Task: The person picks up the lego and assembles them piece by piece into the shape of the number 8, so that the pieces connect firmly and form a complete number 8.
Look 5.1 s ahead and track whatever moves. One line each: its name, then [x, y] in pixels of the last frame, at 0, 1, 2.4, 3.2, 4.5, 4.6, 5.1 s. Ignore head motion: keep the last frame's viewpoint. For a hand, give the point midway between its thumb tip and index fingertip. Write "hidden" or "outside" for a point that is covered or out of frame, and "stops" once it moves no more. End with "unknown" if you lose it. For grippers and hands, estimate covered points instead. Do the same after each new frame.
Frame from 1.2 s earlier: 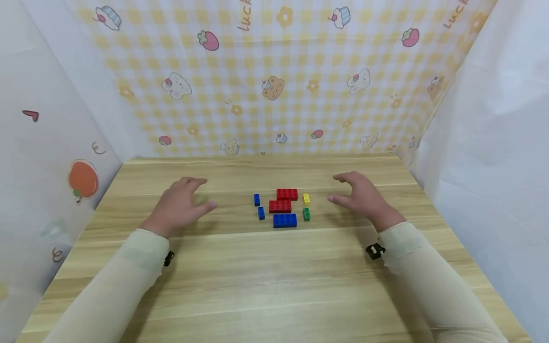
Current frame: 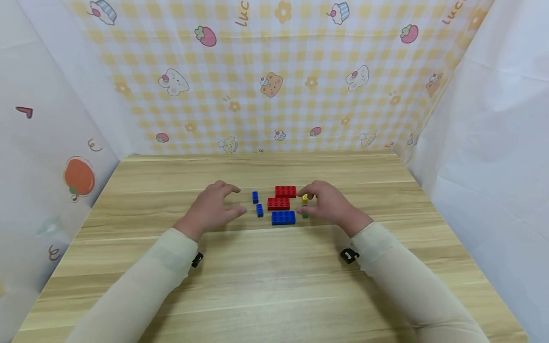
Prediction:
small blue lego brick: [260, 211] [260, 211] [260, 210] [262, 208] [274, 212] stops
left hand: [238, 201] [249, 204] [257, 212] [258, 211] [271, 215] stops
right hand: [295, 205] [288, 218] stops

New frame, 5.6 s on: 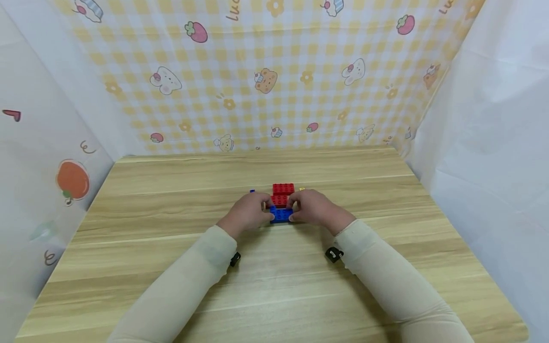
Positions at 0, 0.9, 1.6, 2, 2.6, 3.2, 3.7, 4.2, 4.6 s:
small green lego brick: hidden [302, 209] [303, 208] [302, 207] [294, 208] stops
right hand: [287, 215] [301, 204] [301, 209] [300, 209] [291, 210] stops

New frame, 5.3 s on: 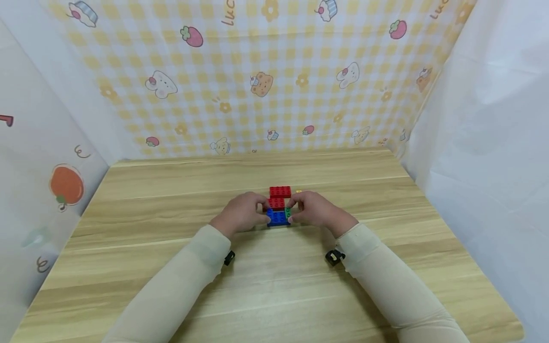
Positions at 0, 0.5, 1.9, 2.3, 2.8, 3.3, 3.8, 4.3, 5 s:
left hand: [266, 217] [260, 203] [263, 204] [262, 201] [263, 201] [265, 208] [266, 212] stops

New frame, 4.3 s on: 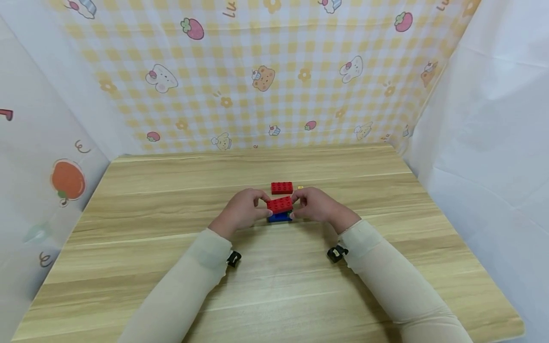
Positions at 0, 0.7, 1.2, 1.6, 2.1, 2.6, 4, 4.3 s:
left hand: [268, 210] [268, 210] [269, 211] [269, 211] [269, 211] [267, 206] [249, 193] [248, 195]

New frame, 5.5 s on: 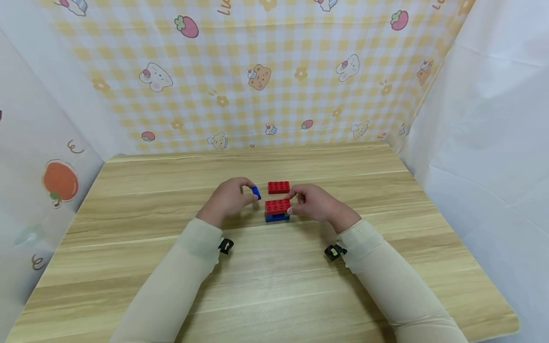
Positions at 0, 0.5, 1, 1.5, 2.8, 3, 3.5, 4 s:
small blue lego brick: [256, 192] [265, 197] [267, 202] stops
left hand: [253, 193] [262, 198] [264, 204] stops
right hand: [283, 206] [283, 207] [283, 207] [283, 207] [285, 204] [290, 194] [295, 188] [295, 190]

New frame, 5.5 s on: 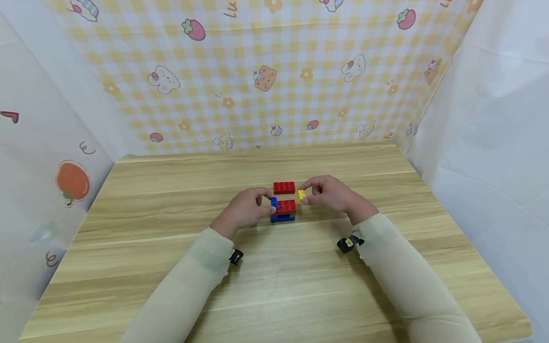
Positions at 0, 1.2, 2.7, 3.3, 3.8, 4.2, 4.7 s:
right hand: [297, 197] [289, 203] [290, 194] [291, 180] [288, 186] stops

